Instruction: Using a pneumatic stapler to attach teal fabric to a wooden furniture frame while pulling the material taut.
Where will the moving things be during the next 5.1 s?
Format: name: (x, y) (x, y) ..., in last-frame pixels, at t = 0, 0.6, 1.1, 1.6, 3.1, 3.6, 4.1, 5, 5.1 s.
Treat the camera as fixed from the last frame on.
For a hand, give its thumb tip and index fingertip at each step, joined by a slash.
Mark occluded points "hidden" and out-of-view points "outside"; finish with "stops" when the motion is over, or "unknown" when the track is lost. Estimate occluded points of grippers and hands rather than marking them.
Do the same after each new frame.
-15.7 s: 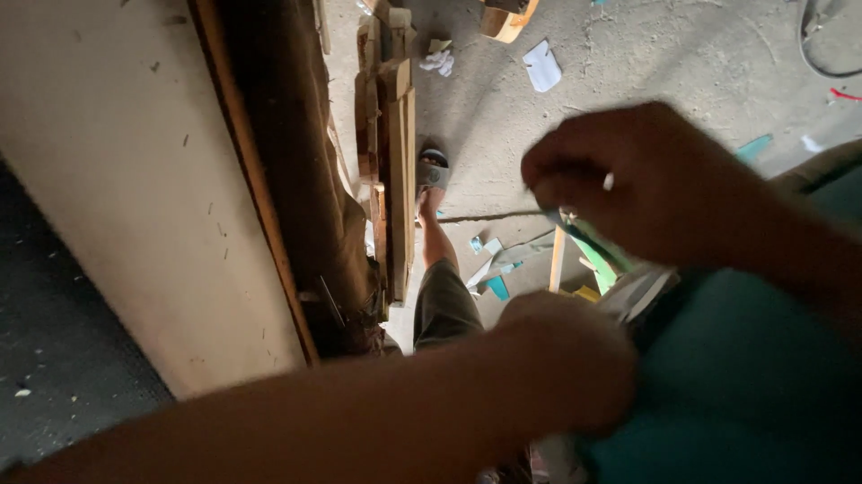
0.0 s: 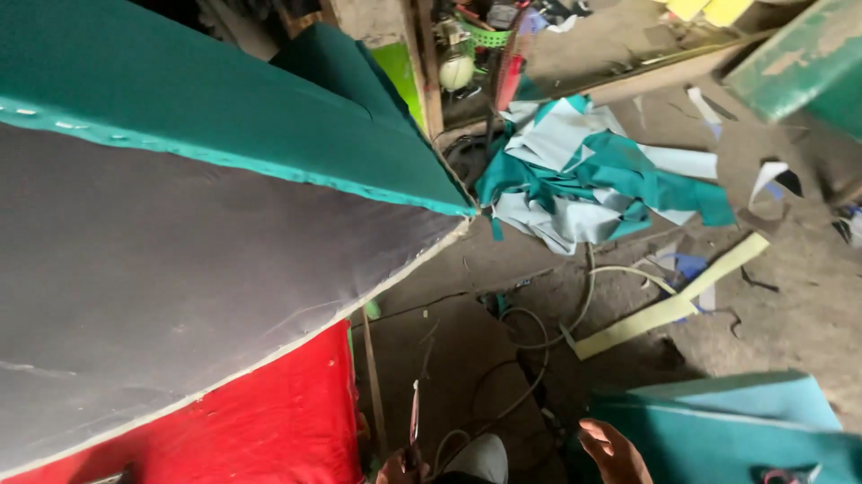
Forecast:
large metal shears: hidden (478, 308) (508, 280) (492, 259) (497, 239) (494, 227) (488, 211) (481, 197) (478, 193)
short teal fabric strip: hidden hidden hidden (470, 216) (474, 197) (472, 193) (473, 187) (478, 169) (476, 167)

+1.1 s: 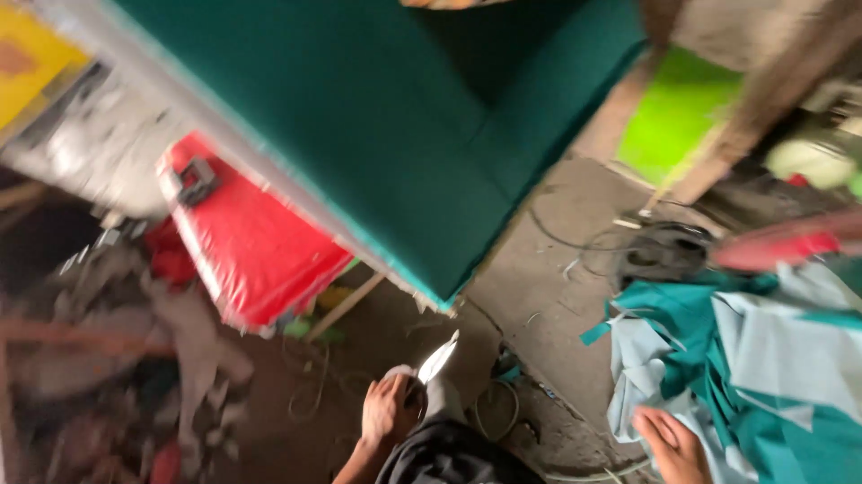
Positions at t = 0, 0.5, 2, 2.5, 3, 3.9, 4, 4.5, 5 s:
large metal shears: (423, 375) (414, 349) (438, 345) (443, 336) (450, 321) (465, 305) (468, 300) stops
short teal fabric strip: hidden (463, 301) (464, 297) (466, 293) (474, 290) (484, 285) (485, 282) (495, 270) (496, 267)
left hand: (414, 401)/(410, 386) (417, 371)/(396, 350) (434, 380)/(420, 357) (429, 365)/(427, 356) (431, 344)/(431, 337) (446, 318)/(450, 321) (447, 315)/(451, 318) (446, 327)/(449, 322) (454, 328)/(457, 315)
right hand: (646, 427)/(630, 412) (465, 314)/(470, 309) (464, 298)/(471, 296) (466, 298)/(473, 300) (477, 303)/(478, 306) (489, 304)/(494, 309) (489, 305)/(494, 310) (505, 296)/(510, 302) (501, 300)/(505, 306)

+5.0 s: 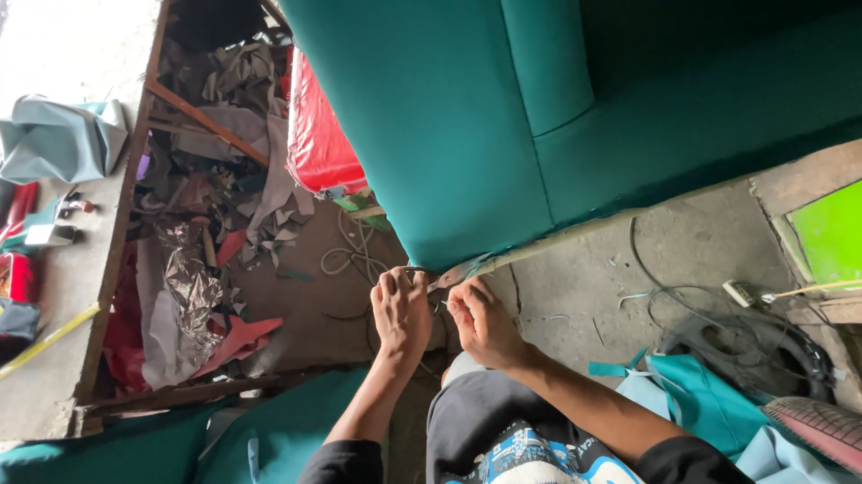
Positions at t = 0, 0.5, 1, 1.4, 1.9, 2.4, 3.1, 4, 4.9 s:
large metal shears: (443, 281) (420, 293) (390, 341) (389, 339) (407, 348) (489, 301) (556, 239) (565, 234) (590, 214)
short teal fabric strip: (471, 270) (438, 338) hidden hidden hidden hidden hidden hidden hidden
left hand: (413, 295)/(419, 287) (408, 311)/(401, 304) (391, 357)/(381, 342) (390, 352)/(379, 340) (408, 359)/(399, 348) (473, 322)/(470, 302) (531, 258)/(534, 240) (549, 231)/(550, 237) (582, 216)/(574, 227)
right hand: (454, 303)/(455, 309) (449, 321)/(459, 325) (479, 269)/(477, 258) (483, 261)/(486, 265) (514, 265)/(514, 270) (633, 234)/(635, 227) (626, 207)/(624, 208) (636, 202)/(634, 208) (628, 211)/(621, 231)

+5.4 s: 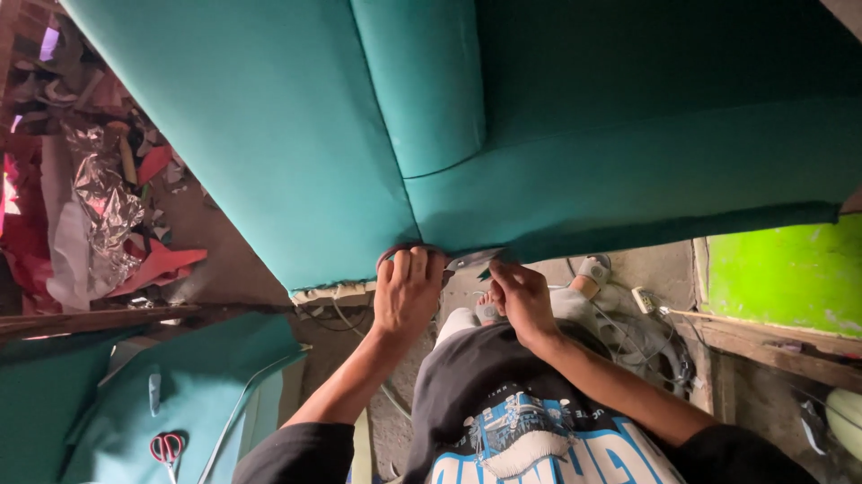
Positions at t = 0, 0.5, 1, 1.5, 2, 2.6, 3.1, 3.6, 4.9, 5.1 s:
large metal shears: (451, 265) (465, 265) (483, 260) (510, 249) (516, 247) (536, 242) (569, 235) (584, 230) (638, 221) (640, 219)
long teal fabric strip: (490, 270) (491, 268) (507, 266) (526, 272) (527, 275) (539, 275) (565, 284) (595, 280) (701, 264) (713, 258)
left hand: (439, 262)/(432, 268) (442, 272)/(443, 262) (463, 262)/(460, 262) (489, 254)/(484, 260) (493, 250)/(488, 256) (519, 245)/(512, 251) (555, 233)/(545, 244) (577, 229)/(564, 230) (634, 220)/(620, 216) (626, 215)/(613, 219)
right hand: (492, 261)/(490, 292) (489, 267)/(494, 299) (494, 278)/(501, 310) (506, 294)/(519, 329) (508, 297)/(521, 328) (513, 301)/(517, 329) (529, 322)/(555, 352) (570, 346)/(616, 348) (779, 392)/(808, 366) (803, 380)/(835, 346)

